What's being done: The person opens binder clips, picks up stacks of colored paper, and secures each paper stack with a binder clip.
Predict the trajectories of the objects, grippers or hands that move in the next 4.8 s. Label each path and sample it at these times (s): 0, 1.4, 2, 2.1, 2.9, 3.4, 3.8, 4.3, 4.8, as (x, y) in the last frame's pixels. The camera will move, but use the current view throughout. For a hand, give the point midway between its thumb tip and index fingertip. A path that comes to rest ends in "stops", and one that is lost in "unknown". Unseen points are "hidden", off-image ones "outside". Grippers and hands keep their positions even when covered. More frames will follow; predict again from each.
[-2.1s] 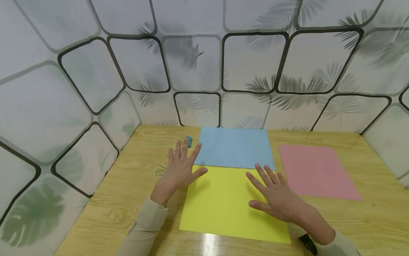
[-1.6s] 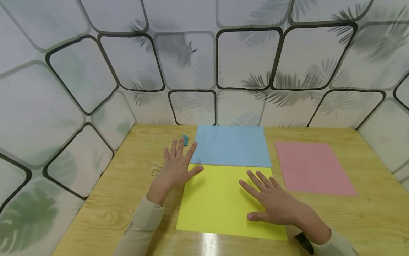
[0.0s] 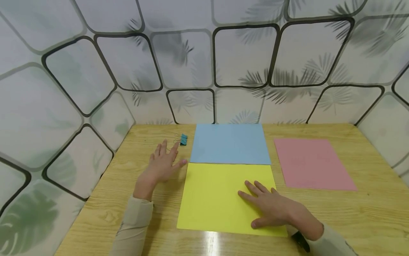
large blue binder clip: (164, 172) (164, 172) (164, 172) (164, 172) (164, 172) (169, 172) (172, 173) (169, 157) (164, 140)
left hand: (181, 150) (168, 168) (165, 171) (164, 170) (157, 164) (162, 165) (165, 165) (160, 158) (163, 146)

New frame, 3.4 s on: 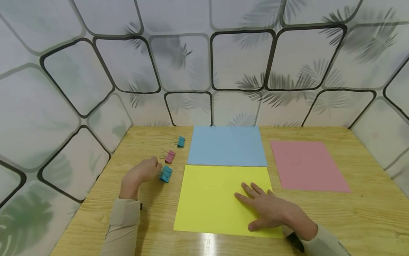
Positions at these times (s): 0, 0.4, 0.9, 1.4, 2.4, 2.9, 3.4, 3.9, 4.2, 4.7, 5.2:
large blue binder clip: (166, 174) (169, 175) (166, 159) (162, 142) (163, 131) (163, 130) (164, 131) (166, 131) (167, 132) (164, 131) (161, 131)
left hand: (159, 167) (163, 167) (157, 160) (160, 148) (162, 139) (162, 138) (162, 138) (164, 138) (165, 139) (163, 138) (160, 137)

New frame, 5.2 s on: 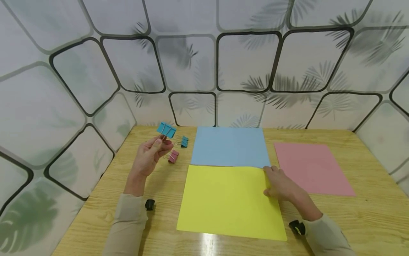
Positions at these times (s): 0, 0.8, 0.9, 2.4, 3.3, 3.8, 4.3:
large blue binder clip: (166, 130) (166, 131) (166, 130) (167, 132) (180, 148) (188, 160) (189, 161)
yellow paper stack: (231, 201) (231, 201) (232, 200) (244, 186) (248, 169) stops
left hand: (165, 137) (164, 137) (164, 137) (163, 138) (173, 152) (177, 166) (174, 168)
right hand: (262, 180) (267, 174) (267, 173) (271, 159) (282, 150) stops

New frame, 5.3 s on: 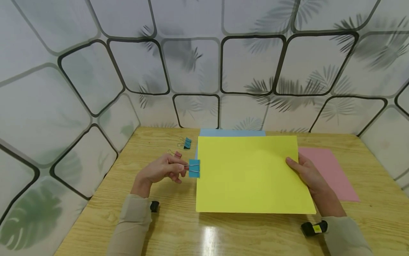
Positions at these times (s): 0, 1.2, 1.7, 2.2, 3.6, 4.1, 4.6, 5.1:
large blue binder clip: (194, 169) (195, 152) (192, 150) (192, 148) (195, 150) stops
yellow paper stack: (252, 174) (251, 162) (251, 157) hidden (253, 158) stops
left hand: (181, 172) (187, 150) (186, 147) (186, 146) (188, 149) stops
right hand: (285, 154) (286, 148) (290, 142) unknown

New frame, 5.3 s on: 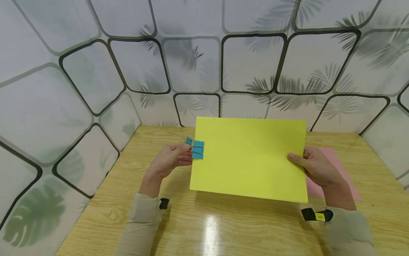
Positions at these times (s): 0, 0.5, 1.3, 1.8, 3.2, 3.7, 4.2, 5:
large blue binder clip: (197, 150) (197, 149) (197, 149) (196, 151) (195, 158) (196, 163) (195, 165) (194, 169)
yellow paper stack: (250, 157) (249, 156) (247, 157) (247, 160) (243, 167) (243, 171) (241, 174) (239, 178)
left hand: (191, 148) (188, 146) (188, 144) (188, 147) (186, 154) (188, 159) (186, 163) (186, 168)

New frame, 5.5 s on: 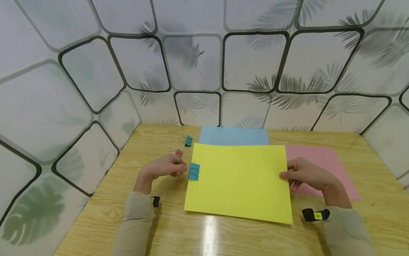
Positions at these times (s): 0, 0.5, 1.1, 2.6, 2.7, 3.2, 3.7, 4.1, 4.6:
large blue binder clip: (194, 171) (193, 173) (194, 176) (193, 183) (193, 183) (193, 184) (194, 189) stops
yellow paper stack: (239, 181) (239, 183) (238, 185) (239, 191) (239, 191) (238, 193) (238, 198) stops
left hand: (186, 171) (185, 173) (184, 176) (186, 183) (186, 183) (186, 184) (186, 188) stops

